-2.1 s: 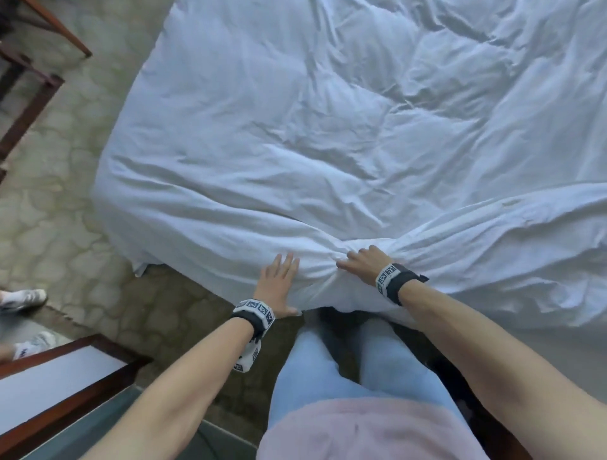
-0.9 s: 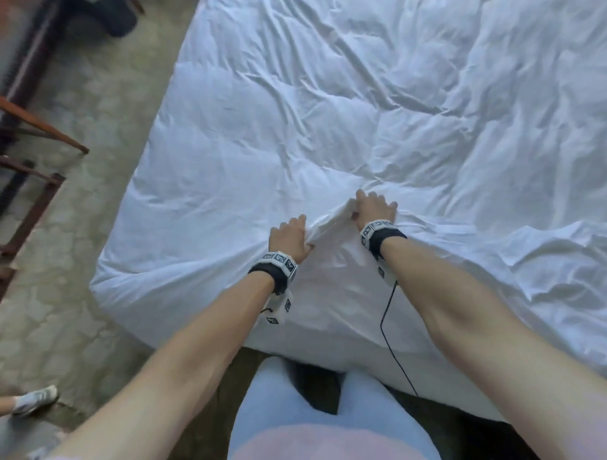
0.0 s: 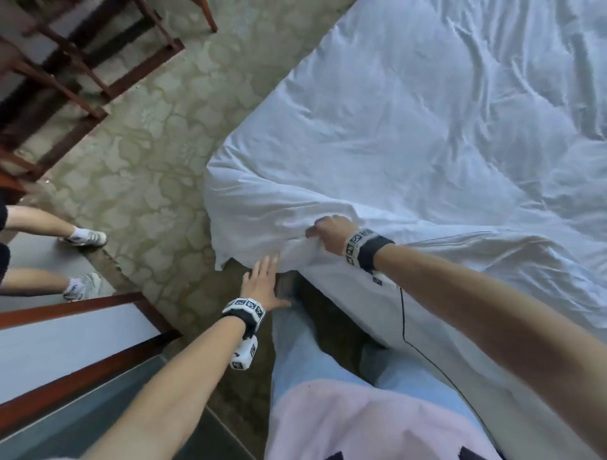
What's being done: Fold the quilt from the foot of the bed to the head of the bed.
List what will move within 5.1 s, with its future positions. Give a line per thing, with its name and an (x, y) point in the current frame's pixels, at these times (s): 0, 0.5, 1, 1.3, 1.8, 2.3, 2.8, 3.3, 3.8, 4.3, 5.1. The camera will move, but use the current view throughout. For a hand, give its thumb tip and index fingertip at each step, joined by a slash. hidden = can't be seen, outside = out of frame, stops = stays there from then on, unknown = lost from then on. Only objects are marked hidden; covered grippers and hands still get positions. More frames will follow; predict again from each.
white quilt: (455, 152) (495, 130) (505, 108) (467, 111) (441, 169) (385, 140) (355, 97) (357, 86) (307, 43) (341, 58) (379, 40)
left hand: (291, 303)/(274, 252) (239, 191)/(250, 184) (250, 126)/(258, 125) (270, 158)/(273, 143) (243, 235)/(261, 233) (156, 181)/(162, 183) (126, 137)/(127, 94) (182, 178)/(188, 176) (85, 4)/(97, 6) outside outside
right hand: (325, 237)/(308, 238) (327, 175)/(314, 169) (357, 135)/(348, 132) (340, 161)/(323, 141) (333, 292)/(325, 275) (254, 206)/(225, 164) (204, 96)/(194, 80) (280, 106)/(267, 67) (142, 130)/(168, 84) (172, 93)/(176, 74) outside

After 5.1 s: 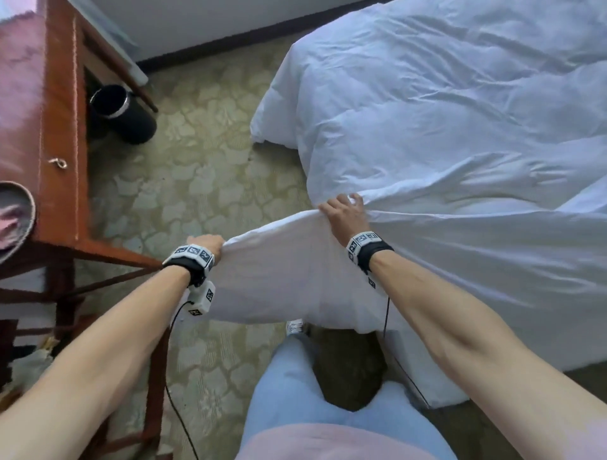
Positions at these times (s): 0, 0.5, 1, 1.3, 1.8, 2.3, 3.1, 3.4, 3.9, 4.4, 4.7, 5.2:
white quilt: (474, 161) (490, 137) (516, 118) (516, 118) (516, 118) (575, 119) (573, 119) (581, 125) outside outside outside outside
left hand: (213, 254)/(218, 254) (290, 245)/(300, 234) (559, 276)/(562, 254) outside outside outside outside (587, 169)/(577, 151) (586, 137)/(574, 129) outside outside outside
right hand: (343, 222)/(326, 217) (375, 250)/(384, 221) outside outside outside outside outside outside outside outside outside outside

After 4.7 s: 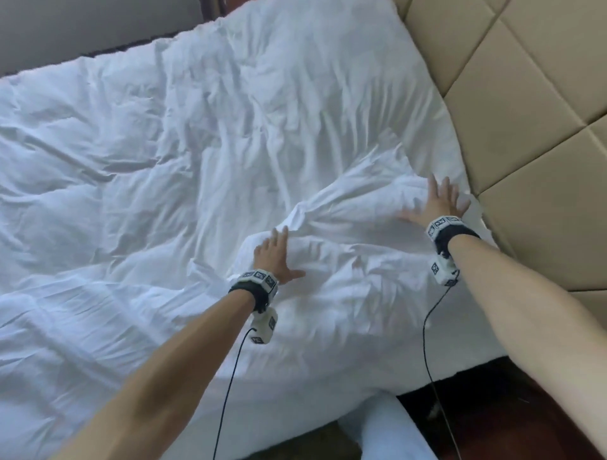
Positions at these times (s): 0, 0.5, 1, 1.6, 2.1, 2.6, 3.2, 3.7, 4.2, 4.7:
white quilt: (228, 209) (271, 178) (263, 182) (251, 187) (260, 155) (216, 194) stops
left hand: (303, 274)/(282, 228) (325, 164)/(335, 158) (357, 218)/(348, 182) (339, 202)/(337, 169) (337, 113)/(348, 108) (348, 195)/(340, 161) (297, 249)/(284, 217) outside outside outside
right hand: (396, 218)/(429, 178) (503, 223)/(510, 196) (442, 210)/(457, 171) (417, 184)/(407, 170) (473, 113)/(457, 98) (382, 189)/(394, 169) (343, 227)/(340, 213) (183, 389)/(181, 345) outside outside

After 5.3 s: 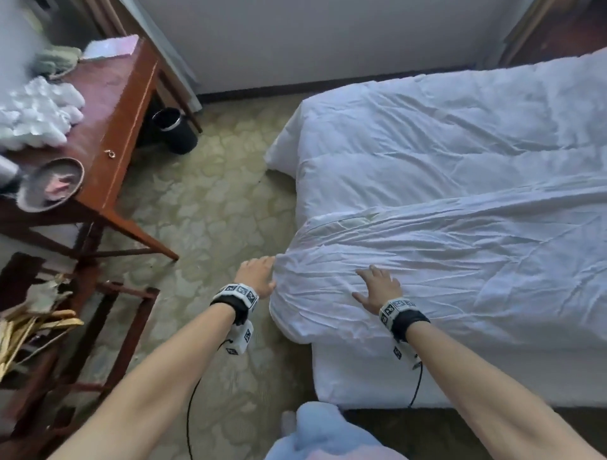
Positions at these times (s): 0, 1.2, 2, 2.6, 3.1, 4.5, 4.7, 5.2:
white quilt: (474, 199) (387, 186) (383, 183) (455, 221) (455, 221) (407, 134) (409, 136) (436, 111)
left hand: (276, 280)/(274, 257) (292, 238)/(295, 230) (280, 237)/(285, 218) (306, 282)/(323, 258) (319, 335)/(333, 300) (333, 269)/(310, 237) (304, 240)/(313, 235) (283, 130)/(293, 134)
right hand: (353, 293)/(358, 270) (329, 228)/(332, 214) (330, 210)/(333, 201) (348, 285)/(375, 279) (393, 348)/(365, 320) (404, 166)/(381, 169) (415, 171)/(401, 168) (412, 154)/(413, 144)

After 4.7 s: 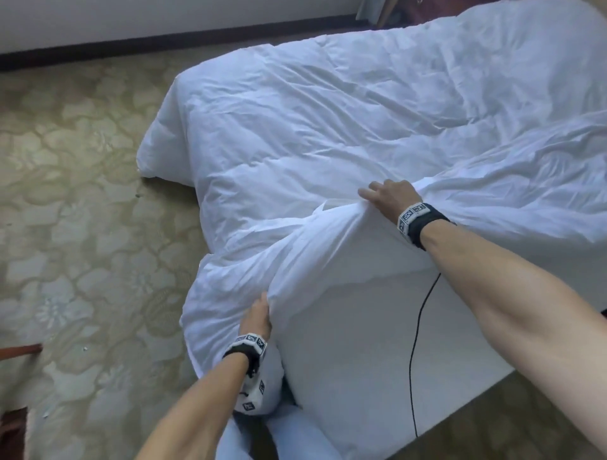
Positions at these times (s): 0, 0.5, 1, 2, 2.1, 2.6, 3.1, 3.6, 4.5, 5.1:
white quilt: (370, 152) (414, 124) (345, 75) (375, 109) (375, 109) (375, 109) (375, 109) (375, 109) (375, 109) outside
left hand: (259, 315)/(266, 299) (182, 170)/(199, 171) (161, 150)/(161, 150) (330, 184)/(343, 156) (363, 217)/(377, 183) (502, 340)/(534, 294) outside outside outside outside
right hand: (387, 199)/(366, 195) (386, 182)/(383, 165) (294, 86)/(286, 82) (367, 182)/(381, 167) (414, 216)/(430, 198) outside outside outside outside outside

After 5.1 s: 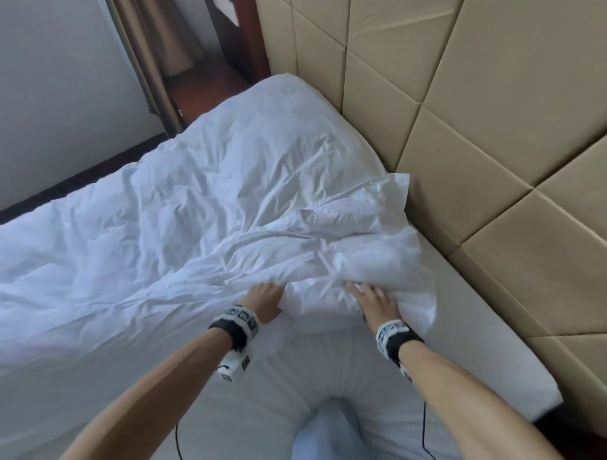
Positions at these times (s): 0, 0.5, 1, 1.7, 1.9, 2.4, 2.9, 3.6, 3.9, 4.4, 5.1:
white quilt: (209, 232) (128, 215) (185, 213) (220, 178) (227, 181) (226, 199) (226, 252) (234, 225) (233, 199) (219, 193) (173, 282)
left hand: (278, 301)/(284, 288) (172, 138)/(165, 125) (280, 274)/(256, 224) (286, 227)/(257, 186) (287, 229)/(258, 198) (271, 228)/(272, 224) (311, 314)/(321, 302) (300, 238)/(285, 212) (258, 181)/(261, 182) (290, 246)/(262, 213) (192, 375)/(155, 356)
right hand: (364, 299)/(343, 280) (284, 63)/(277, 70) (316, 212)/(320, 168) (334, 205)/(317, 175) (364, 201)/(327, 175) (349, 174)/(325, 184) (411, 248)/(388, 245) (365, 191)/(358, 192) (336, 131)/(329, 134) (313, 196)/(306, 171) (229, 298)/(226, 279)

